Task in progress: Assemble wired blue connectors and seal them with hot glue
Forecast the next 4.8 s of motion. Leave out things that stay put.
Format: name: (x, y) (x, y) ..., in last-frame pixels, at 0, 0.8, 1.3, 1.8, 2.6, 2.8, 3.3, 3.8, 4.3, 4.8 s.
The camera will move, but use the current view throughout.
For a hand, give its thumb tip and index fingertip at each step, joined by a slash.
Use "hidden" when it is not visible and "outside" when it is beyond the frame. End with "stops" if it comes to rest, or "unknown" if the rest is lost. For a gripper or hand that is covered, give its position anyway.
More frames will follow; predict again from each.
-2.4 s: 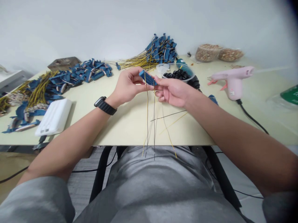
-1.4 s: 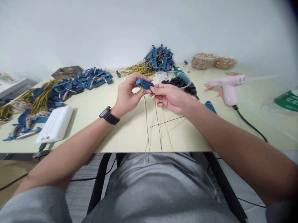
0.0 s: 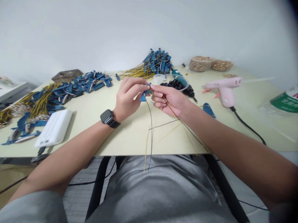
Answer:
left hand: (147, 94)/(148, 89) (148, 95)/(151, 86) (150, 96)/(146, 81) (150, 94)/(146, 79) (149, 91)/(150, 85) (149, 92)/(151, 85) (145, 90)/(149, 89) (145, 91)/(146, 90) (145, 90)/(147, 88) (143, 90)/(148, 86)

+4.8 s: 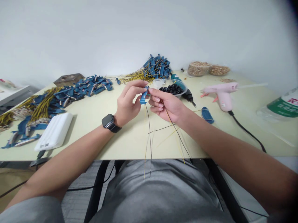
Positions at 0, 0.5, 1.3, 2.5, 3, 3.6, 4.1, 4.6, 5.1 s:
blue connector with yellow and black wires: (144, 97) (146, 97) (143, 97) (141, 94) (140, 91) (140, 91) (140, 90) stops
left hand: (143, 95)/(147, 91) (145, 95)/(150, 89) (143, 94)/(149, 91) (149, 96)/(146, 89) (149, 97)/(143, 87) (149, 97)/(143, 87) (149, 98)/(143, 86) (148, 98)/(143, 86) (147, 97)/(141, 85)
right hand: (143, 87)/(156, 95) (145, 88)/(157, 95) (145, 87)/(154, 94) (145, 88)/(154, 94) (145, 89)/(154, 95) (145, 89)/(152, 96) (143, 90)/(152, 96) (142, 89)/(152, 96) (143, 92)/(149, 97)

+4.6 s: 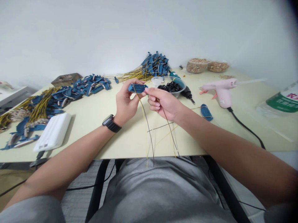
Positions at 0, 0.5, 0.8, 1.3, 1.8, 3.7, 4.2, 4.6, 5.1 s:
blue connector with yellow and black wires: (137, 88) (136, 87) (134, 85) (133, 84) (133, 84) (138, 88) (141, 92) (141, 94) (140, 96)
pink hot glue gun: (223, 89) (223, 89) (223, 89) (223, 89) (223, 89) hidden hidden (180, 74) (178, 79)
left hand: (146, 96)/(140, 84) (145, 95)/(139, 83) (145, 93)/(137, 81) (143, 90)/(135, 80) (143, 90)/(135, 80) (147, 92)/(141, 89) (149, 96)/(143, 93) (147, 98)/(143, 95) (145, 103)/(143, 97)
right hand: (140, 87)/(150, 94) (141, 91)/(147, 95) (142, 95)/(148, 98) (141, 97)/(146, 101) (141, 98)/(146, 101) unknown

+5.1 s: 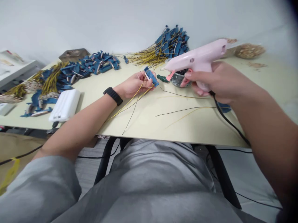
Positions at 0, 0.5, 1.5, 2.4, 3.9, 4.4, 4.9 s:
pink hot glue gun: (200, 59) (241, 23) (187, 73) stops
left hand: (156, 86)/(154, 79) (156, 86)/(154, 79) (158, 89)/(154, 84) (157, 89)/(154, 84) (157, 90)/(155, 87) stops
right hand: (184, 79)/(185, 82) (222, 44)/(213, 57) (170, 89)/(179, 90) (167, 88)/(183, 93) (170, 91)/(184, 92) unknown

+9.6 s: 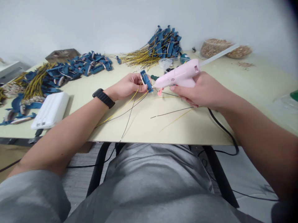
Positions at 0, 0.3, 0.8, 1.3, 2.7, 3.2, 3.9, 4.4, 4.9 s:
pink hot glue gun: (182, 75) (181, 75) (182, 74) (181, 74) (180, 75) (186, 70) (185, 71) (190, 67) (266, 33)
left hand: (151, 91)/(147, 88) (151, 92)/(148, 88) (152, 93)/(150, 87) (152, 94)/(148, 89) (156, 98)/(152, 93) (155, 96)/(152, 90) (155, 94)/(151, 88) (152, 90)/(149, 86) (144, 90)/(143, 87)
right hand: (167, 91)/(180, 93) (168, 90)/(179, 93) (166, 91)/(178, 92) (167, 90)/(176, 94) (163, 92)/(174, 96) (168, 88)/(176, 90) (166, 89)/(180, 91) (174, 84)/(178, 85) (237, 51)/(236, 56)

